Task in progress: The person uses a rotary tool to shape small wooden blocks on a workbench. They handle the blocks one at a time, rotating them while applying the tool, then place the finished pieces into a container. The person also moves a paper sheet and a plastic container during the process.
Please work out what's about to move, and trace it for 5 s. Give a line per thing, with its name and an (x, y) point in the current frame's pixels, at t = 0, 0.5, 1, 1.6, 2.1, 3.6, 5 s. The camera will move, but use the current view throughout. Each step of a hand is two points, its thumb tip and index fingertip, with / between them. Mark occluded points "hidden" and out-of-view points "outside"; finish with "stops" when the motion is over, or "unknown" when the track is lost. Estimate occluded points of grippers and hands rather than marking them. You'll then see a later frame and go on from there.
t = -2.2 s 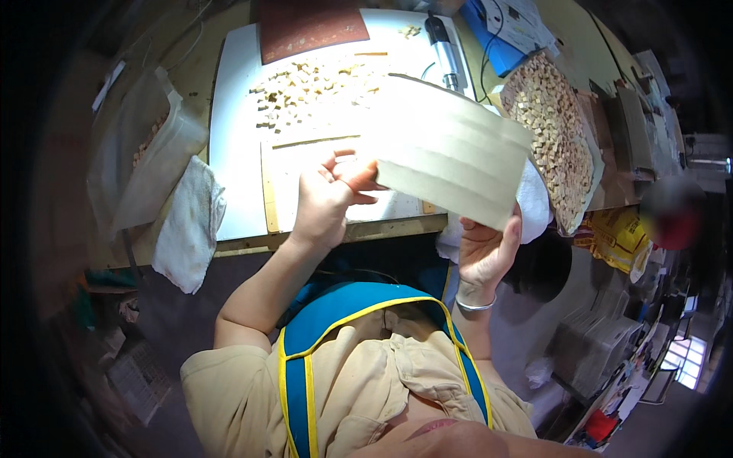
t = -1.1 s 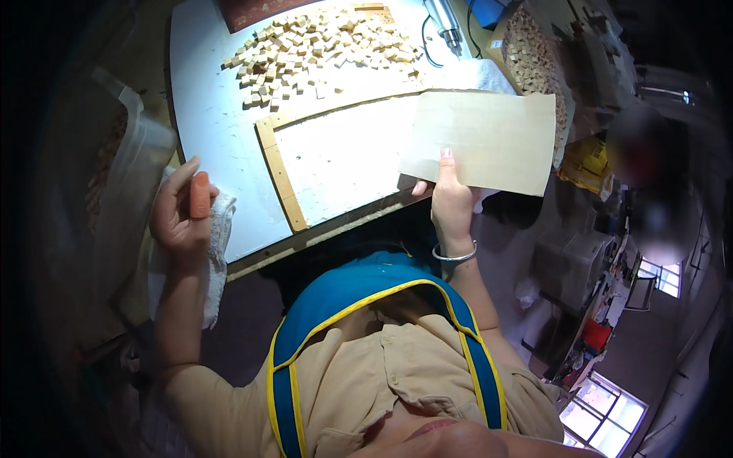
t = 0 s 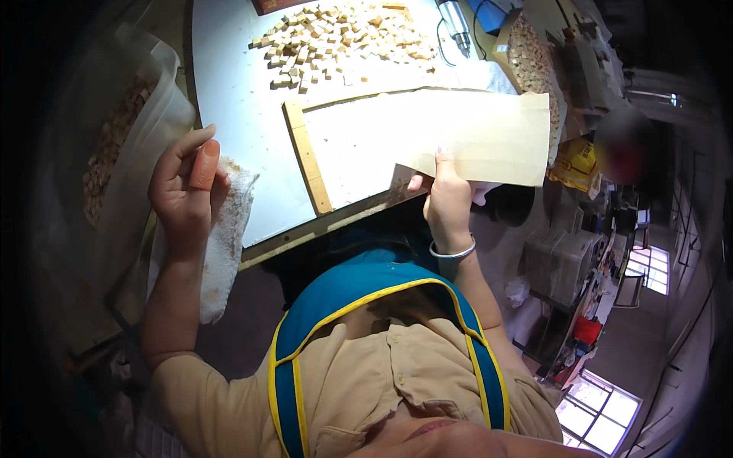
paper sheet, tan on one side and white on the other: (475, 137) (442, 149) (464, 150) (452, 155) (438, 145) (426, 129) (369, 140)
left hand: (212, 151)/(213, 133) (214, 152)/(214, 133) (212, 149)/(214, 131) (209, 145)/(213, 126) (208, 144)/(211, 125) (489, 193)/(512, 120) (416, 189)/(415, 130)
right hand: (444, 145)/(429, 143) (404, 159)/(381, 164) (432, 165)/(413, 169) (409, 168)/(385, 172) (402, 164)/(384, 169) (510, 214)/(461, 146) (419, 169)/(426, 127)

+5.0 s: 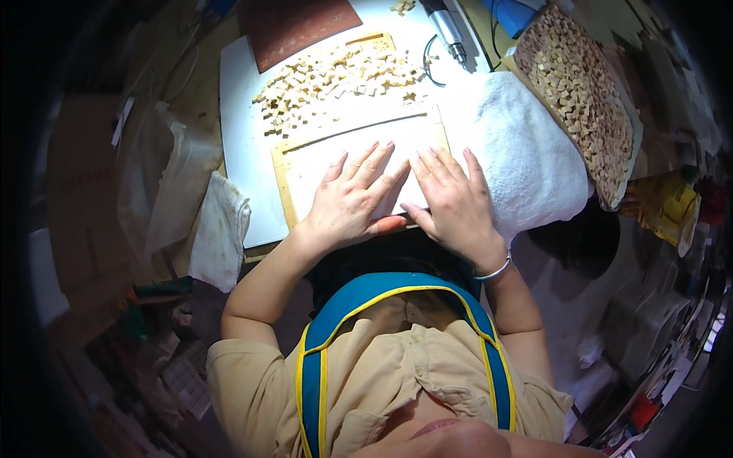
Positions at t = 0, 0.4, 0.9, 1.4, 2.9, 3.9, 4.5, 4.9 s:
black and silver rotary tool: (444, 26) (444, 26) (444, 26) (440, 16) outside (453, 12) (449, 24) (453, 33)
small stained white cloth: (220, 231) (220, 231) (220, 231) (220, 231) (264, 216) (247, 208) stops
small wooden cube: hidden hidden hidden hidden hidden (390, 138) (395, 140) (389, 119)
left hand: (404, 224)/(404, 163) (408, 221)/(400, 153) (309, 163)/(299, 131) (301, 136)/(292, 123) (271, 199)/(260, 186) (385, 146)/(386, 135) (394, 152)/(388, 141) (391, 133)/(381, 118)
right hand: (408, 204)/(414, 159) (419, 153)/(413, 131) (438, 102)/(435, 91) (436, 32)/(460, 30) outside outside (414, 25)/(415, 14) (417, 42)/(418, 33)

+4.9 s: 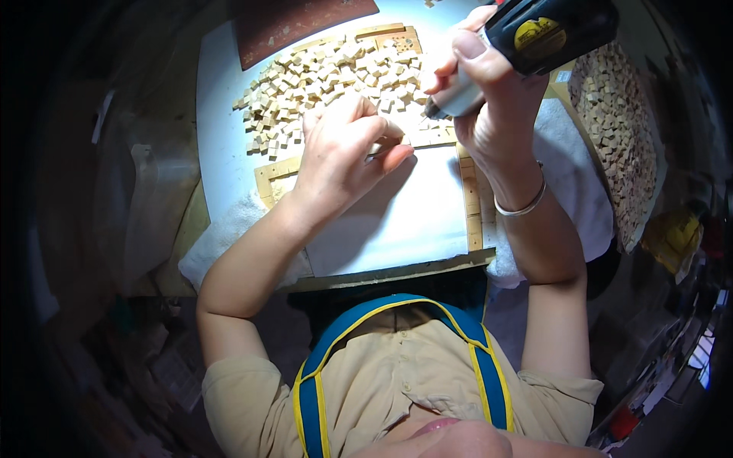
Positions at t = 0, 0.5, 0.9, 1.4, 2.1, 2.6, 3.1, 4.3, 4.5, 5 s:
black and silver rotary tool: (515, 48) (510, 75) (501, 65) (501, 29) (502, 85) (488, 81) (486, 83) (541, 72) (539, 61) (528, 63)
small wooden cube: (407, 141) (411, 139) (412, 137) (411, 138) (409, 139) (410, 138) (410, 138) (413, 150) (415, 189) (420, 200)
left hand: (407, 159)/(397, 140) (409, 158)/(399, 140) (406, 155)/(395, 142) (409, 154)/(396, 142) (406, 151)/(385, 137) (408, 149)/(385, 137) (407, 149)/(384, 135) (410, 171)/(400, 157) (410, 198)/(403, 171) (419, 140)/(421, 128)
right hand: (470, 54)/(469, 39) (420, 99)/(428, 69) (442, 100)/(440, 32) (532, 23)/outside (424, 111)/(424, 67) (420, 107)/(418, 64) (422, 102)/(414, 60) (488, 55)/(501, 17) (494, 32)/outside (491, 32)/(507, 21)

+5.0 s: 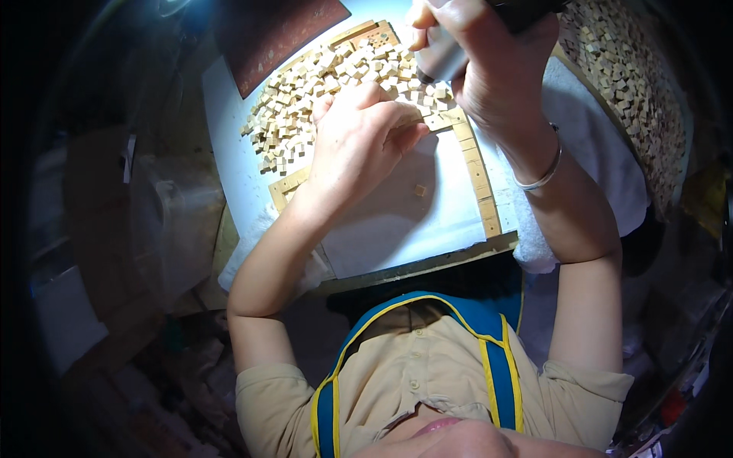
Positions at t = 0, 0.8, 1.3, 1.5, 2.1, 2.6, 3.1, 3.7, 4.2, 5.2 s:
black and silver rotary tool: (481, 23) (456, 43) (453, 52) (451, 51) (454, 50) (505, 14) (486, 18) (488, 19) (487, 20) (469, 41)
small wooden cube: (421, 119) (401, 133) (402, 134) (402, 133) (404, 132) (401, 179) (394, 187) stops
small wooden cube: hidden hidden hidden hidden hidden hidden hidden hidden (389, 119) (397, 132)
left hand: (415, 131)/(411, 119) (404, 150)/(388, 130) (407, 149)/(388, 136) (407, 147)/(389, 134) (404, 145)/(384, 135) (401, 190)/(393, 173) (428, 134)/(423, 122) (408, 138)/(416, 120) (370, 124)/(384, 114) (402, 151)/(389, 133)
right hand: (429, 4)/outside (381, 112)/outside (373, 127)/(395, 56) (376, 127)/(389, 75) (367, 125)/(386, 106) outside outside outside outside (386, 94)/(403, 33)

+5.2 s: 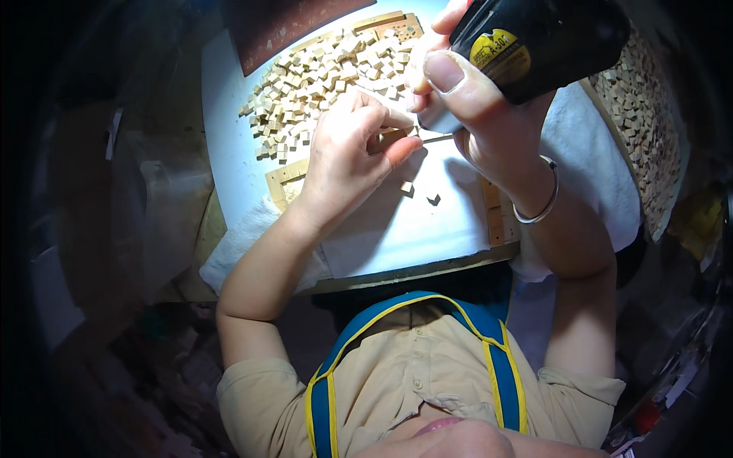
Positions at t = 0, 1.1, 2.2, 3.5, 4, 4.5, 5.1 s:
black and silver rotary tool: (515, 55) (497, 57) (550, 34) (511, 56) (512, 57) (491, 58) (475, 57)
small wooden cube: (413, 131) (414, 132) (414, 183) stops
small wooden cube: hidden hidden (397, 123) (415, 133) (403, 137) stops
left hand: (414, 151)/(403, 130) (417, 147)/(400, 131) (401, 137)/(388, 123) (416, 145)/(405, 129) (402, 154)/(394, 138) (412, 149)/(396, 129) (414, 152)/(393, 131)
right hand: (419, 91)/(447, 31) (399, 111)/(410, 48) (509, 22)/outside (406, 98)/(422, 40) (401, 106)/(417, 46) (389, 130)/(404, 66) (383, 145)/(393, 107)

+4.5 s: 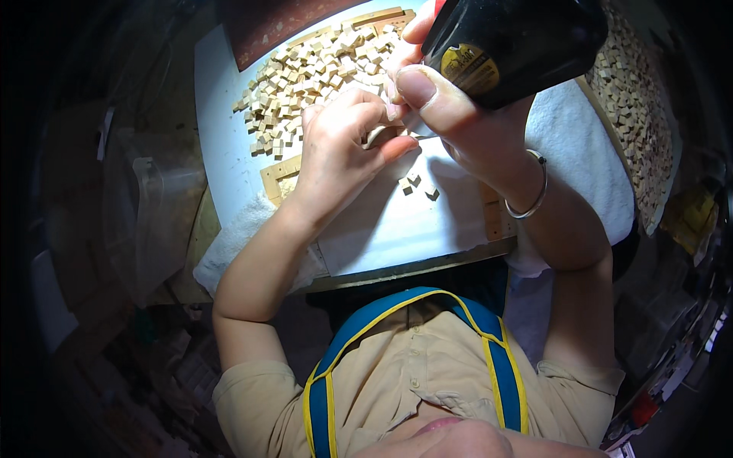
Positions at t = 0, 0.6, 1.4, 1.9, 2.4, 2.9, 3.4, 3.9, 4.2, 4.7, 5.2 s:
black and silver rotary tool: (495, 55) (480, 53) (475, 55) (460, 54) (451, 53) (440, 54) (424, 50) (414, 50) (542, 24) (559, 19) (563, 25)
left hand: (411, 144)/(395, 124) (413, 147)/(393, 126) (410, 146)/(388, 128) (407, 140)/(391, 120) (405, 136)/(397, 111) (407, 138)/(394, 108) (411, 139)/(385, 128) (400, 142)/(372, 135) (406, 149)/(394, 139) (430, 118)/(460, 102) (342, 122)/(366, 109)
right hand: (391, 124)/(409, 59) (386, 138)/(398, 100) (404, 119)/(388, 103) (383, 101)/(382, 46) (363, 102)/(375, 46) (364, 103)/(375, 51) (356, 107)/(365, 54) (347, 123)/(365, 56) outside outside outside

